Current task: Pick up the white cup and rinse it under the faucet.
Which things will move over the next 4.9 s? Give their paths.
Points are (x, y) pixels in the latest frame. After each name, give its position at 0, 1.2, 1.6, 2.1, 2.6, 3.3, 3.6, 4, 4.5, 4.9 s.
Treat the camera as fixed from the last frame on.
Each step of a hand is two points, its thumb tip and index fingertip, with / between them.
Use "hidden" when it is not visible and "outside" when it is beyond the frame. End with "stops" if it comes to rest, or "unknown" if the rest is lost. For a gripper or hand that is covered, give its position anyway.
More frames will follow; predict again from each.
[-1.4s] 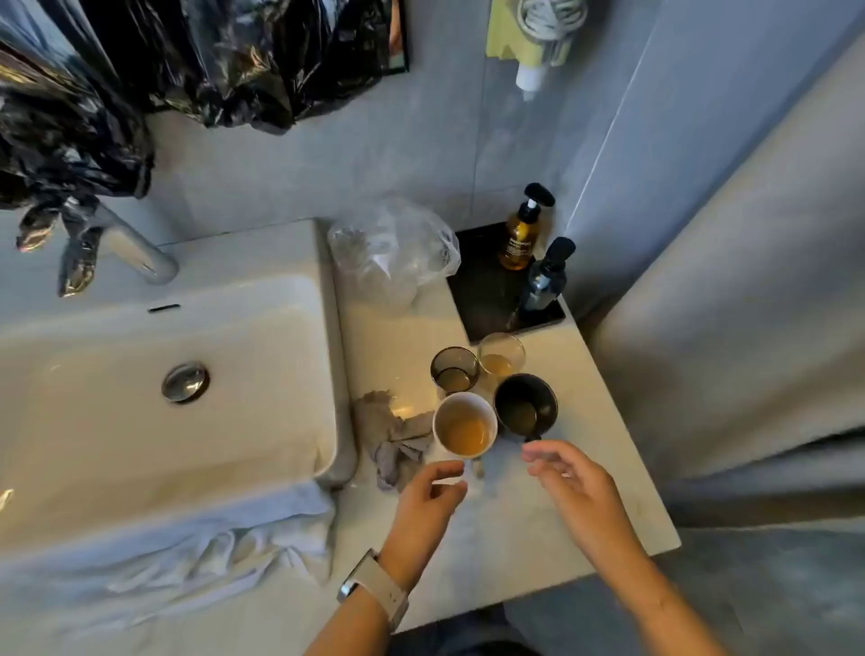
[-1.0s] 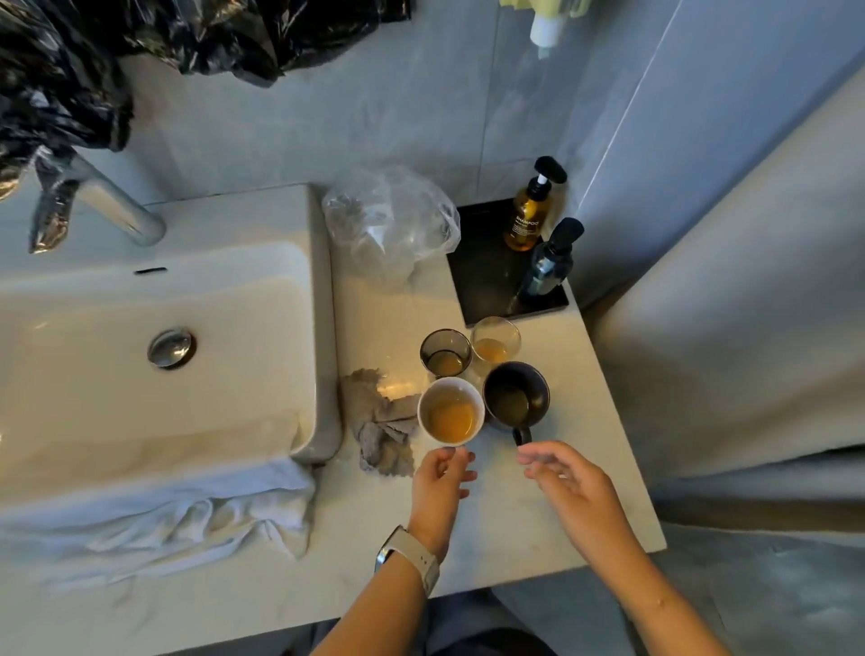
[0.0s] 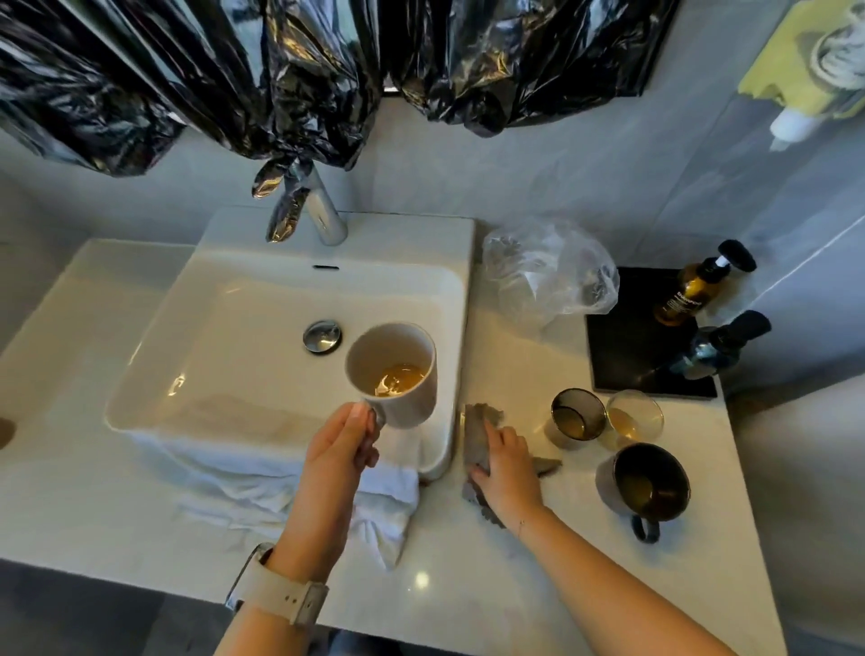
white ceramic mug: (393, 375) (230, 283) (236, 272) (230, 276) (281, 296) (301, 285) (304, 285) (292, 284) (258, 268) (298, 279)
grey cleaning cloth: (487, 453) (159, 194) (202, 191) (188, 192) (165, 172) (243, 263) (235, 263) (252, 285) (211, 249) (158, 199)
plastic-wrapped faucet lever: (269, 177) (269, 177) (269, 177) (273, 181) (269, 165) (283, 167) stops
left hand: (359, 403)/(366, 436) (210, 287)/(211, 304) (226, 297)/(225, 308) (224, 299)/(221, 313) (248, 297)/(246, 314) (269, 285)/(272, 305) (270, 283)/(273, 305) (281, 287)/(272, 302) (269, 283)/(250, 300) (267, 276)/(264, 292)
right hand: (466, 460)/(483, 415) (256, 191)/(268, 211) (267, 191)/(268, 203) (253, 189)/(266, 207) (244, 162)/(246, 177) (358, 298)/(375, 300) (356, 307)/(357, 306) (383, 303)/(383, 326) (363, 290)/(363, 307) (360, 246)/(353, 266)

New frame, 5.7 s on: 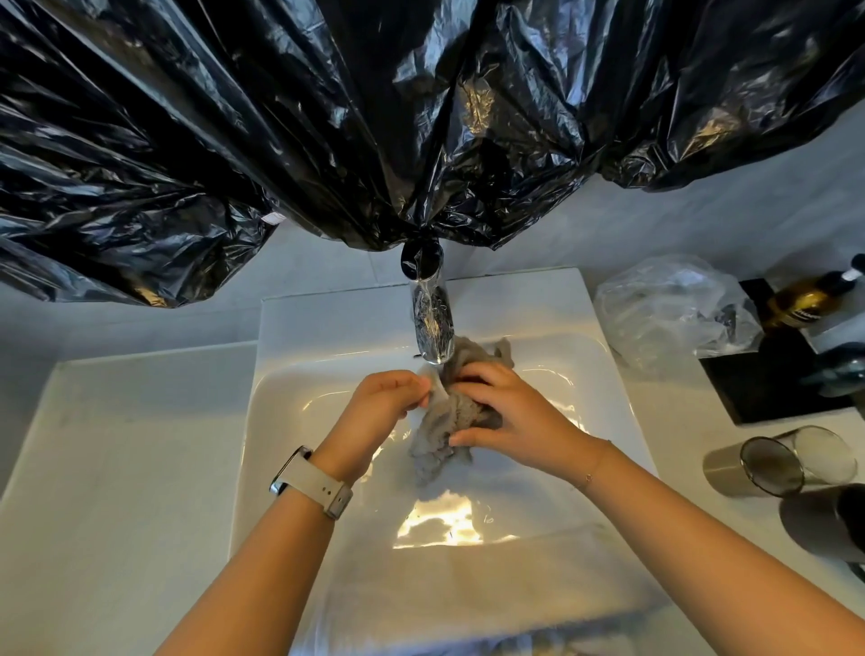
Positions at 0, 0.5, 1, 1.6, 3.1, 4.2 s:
white ceramic mug: (443, 392) (441, 389) (448, 391) (438, 396) (427, 404) (403, 402)
grey cleaning cloth: (457, 406) (454, 423) (462, 423) (447, 424) (456, 445) (422, 420)
left hand: (427, 381)/(425, 406) (432, 382)/(414, 356) (428, 360)/(455, 389) (419, 380)/(466, 406) (425, 386)/(438, 392) (385, 370)/(421, 398)
right hand: (449, 441)/(442, 389) (444, 429)/(439, 409) (433, 440)/(438, 412) (424, 449)/(423, 425) (423, 424)/(426, 418) (394, 440)/(400, 409)

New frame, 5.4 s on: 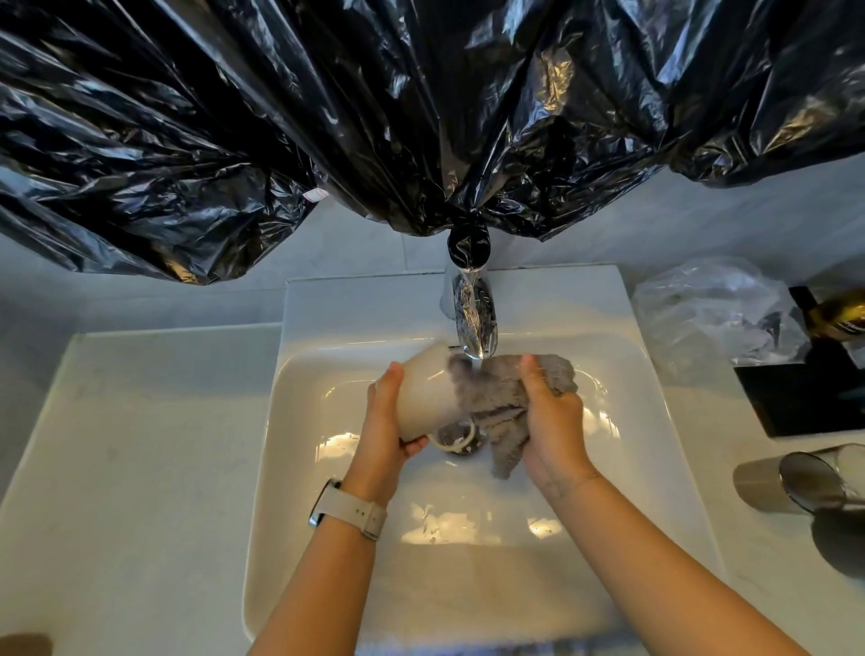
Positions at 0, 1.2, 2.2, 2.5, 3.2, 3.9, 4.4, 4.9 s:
white ceramic mug: (430, 394) (447, 399) (463, 411) (461, 401) (465, 393) (479, 423) (482, 415) (467, 425)
grey cleaning cloth: (506, 399) (506, 398) (521, 450) (521, 428) (516, 399) (581, 452) (540, 435) (523, 452)
left hand: (402, 364)/(413, 379) (429, 366)/(457, 383) (444, 390)/(441, 373) (492, 450)/(460, 351) (499, 427)/(447, 359) (503, 408)/(495, 418) (465, 376)/(453, 370) (463, 373)/(446, 402)
right hand: (522, 355)/(507, 367) (470, 375)/(483, 392) (479, 401)/(477, 403) (479, 389)/(477, 399) (519, 369)/(494, 361) (595, 407)/(570, 404) (532, 379)/(507, 387) (516, 395)/(484, 397)

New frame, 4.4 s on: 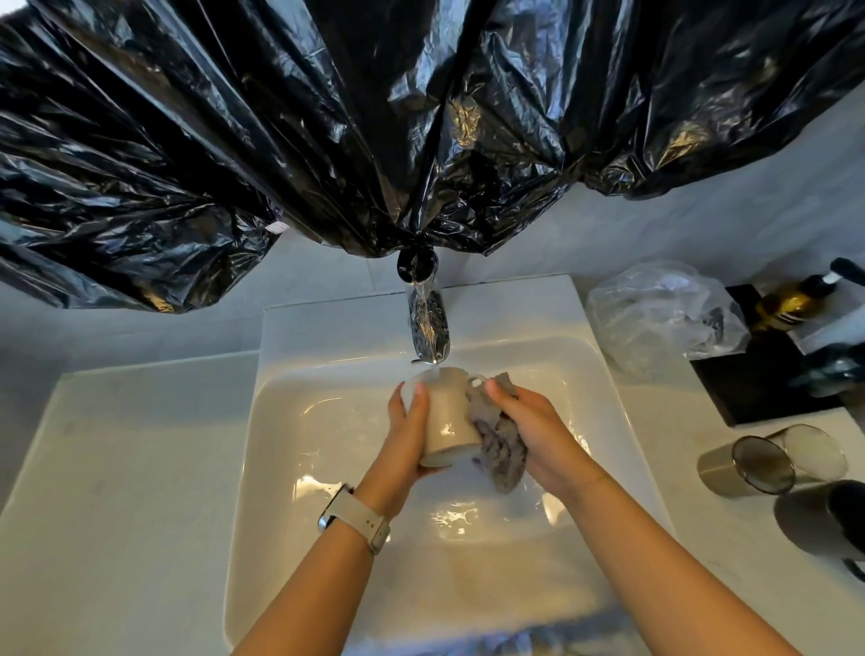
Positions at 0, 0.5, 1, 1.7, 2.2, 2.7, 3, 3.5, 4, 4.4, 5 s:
white ceramic mug: (445, 418) (430, 428) (428, 437) (432, 446) (431, 437) (438, 436) (438, 424) (433, 427) (428, 440) (418, 420) (415, 419)
grey cleaning cloth: (497, 433) (486, 451) (482, 447) (487, 454) (486, 433) (473, 407) (475, 387) (474, 410) (464, 422) (466, 442) (455, 430)
left hand: (424, 382)/(419, 379) (423, 379)/(410, 408) (412, 375)/(396, 411) (413, 388)/(400, 426) (396, 391)/(418, 406) (413, 413)/(433, 416) (411, 396)/(429, 400) (408, 402)/(416, 406) (417, 414)/(426, 409) (441, 424)/(440, 430) (424, 408)/(427, 410)
right hand: (485, 380)/(468, 391) (475, 397)/(449, 403) (465, 388)/(431, 410) (453, 384)/(445, 424) (465, 375)/(452, 399) (466, 419)/(463, 389) (463, 386)/(465, 346) (465, 396)/(462, 370) (444, 417)/(459, 372) (437, 383)/(418, 408) (428, 377)/(429, 389)

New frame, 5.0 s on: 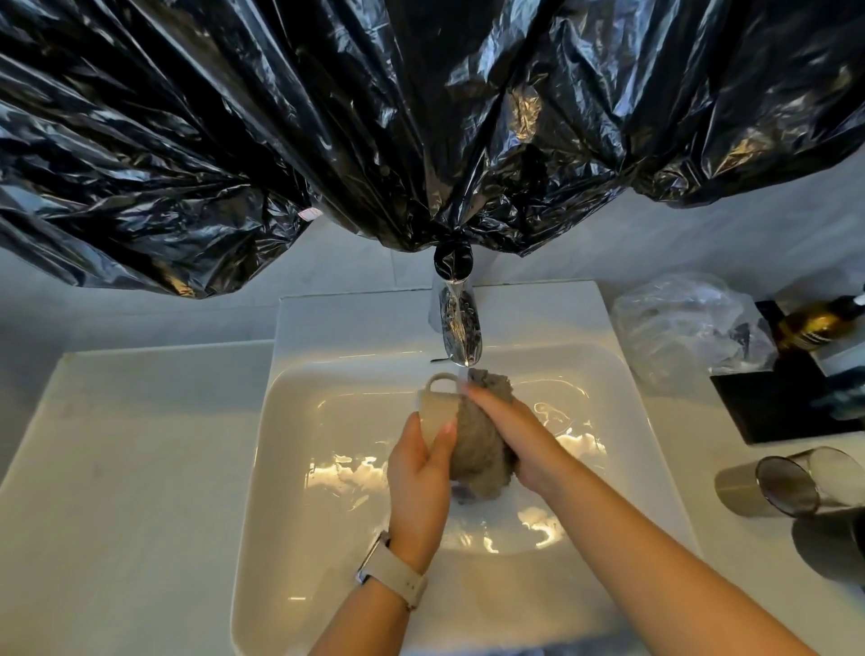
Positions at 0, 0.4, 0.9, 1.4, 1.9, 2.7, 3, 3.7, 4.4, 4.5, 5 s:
white ceramic mug: (441, 422) (426, 411) (434, 402) (441, 411) (443, 420) (451, 418) (466, 416) (463, 407) (467, 410) (471, 409) (446, 451)
grey cleaning cloth: (480, 436) (463, 435) (471, 427) (482, 430) (474, 421) (523, 441) (517, 459) (496, 443) (507, 439) (514, 440) (551, 463)
left hand: (452, 411)/(453, 413) (428, 403)/(436, 395) (435, 403)/(446, 398) (449, 412)/(455, 406) (424, 387)/(457, 399) (422, 386)/(441, 392) (473, 429)/(461, 449) (464, 454)/(420, 374) (495, 449)/(455, 368) (497, 448)/(461, 368) (445, 489)/(432, 421)
right hand: (456, 379)/(452, 391) (440, 423)/(445, 401) (462, 402)/(453, 394) (467, 378)/(446, 396) (457, 414)/(471, 383) (505, 439)/(508, 416) (514, 389)/(483, 404) (479, 401)/(468, 387) (514, 377)/(477, 386) (523, 380)/(487, 390) (564, 403)/(538, 414)

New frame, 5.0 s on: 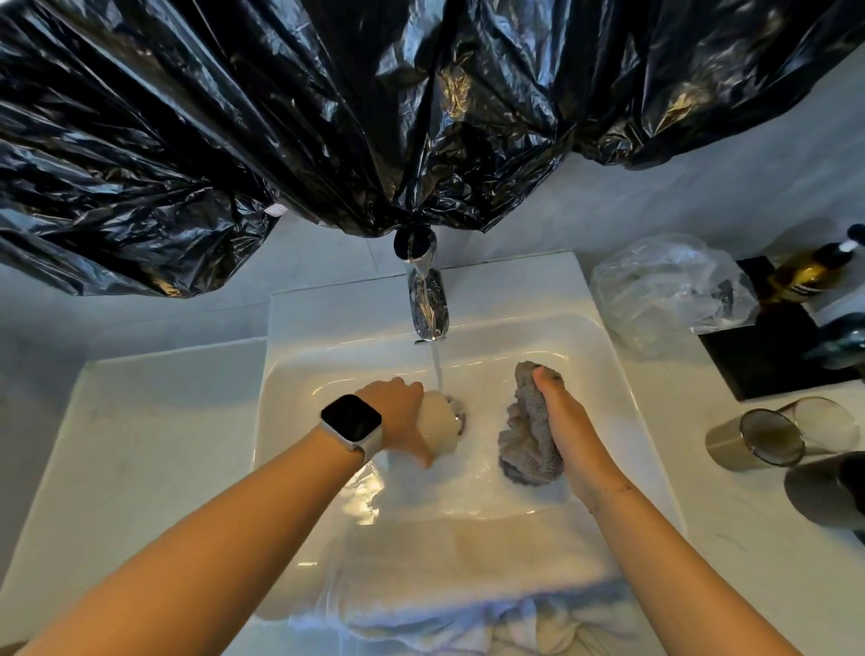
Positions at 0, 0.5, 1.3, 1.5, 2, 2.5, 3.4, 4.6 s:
white ceramic mug: (432, 425) (440, 390) (417, 381) (417, 384) (432, 385) (426, 395) (408, 390) (329, 303)
grey cleaning cloth: (528, 427) (486, 401) (477, 407) (470, 419) (473, 431) (456, 383) (465, 410) (474, 419)
left hand: (432, 460)/(419, 398) (468, 431)/(439, 355) (435, 404)/(401, 339) (376, 352)/(407, 358) (401, 350)/(413, 350) (398, 366)/(418, 374) (435, 427)/(409, 348) (366, 326)/(306, 283)
right hand: (536, 370)/(516, 383) (470, 386)/(472, 363) (449, 379)/(452, 390) (437, 388)/(438, 400) (442, 393)/(445, 409) (447, 383)/(458, 381) (433, 389)/(429, 394) (443, 389)/(449, 386)

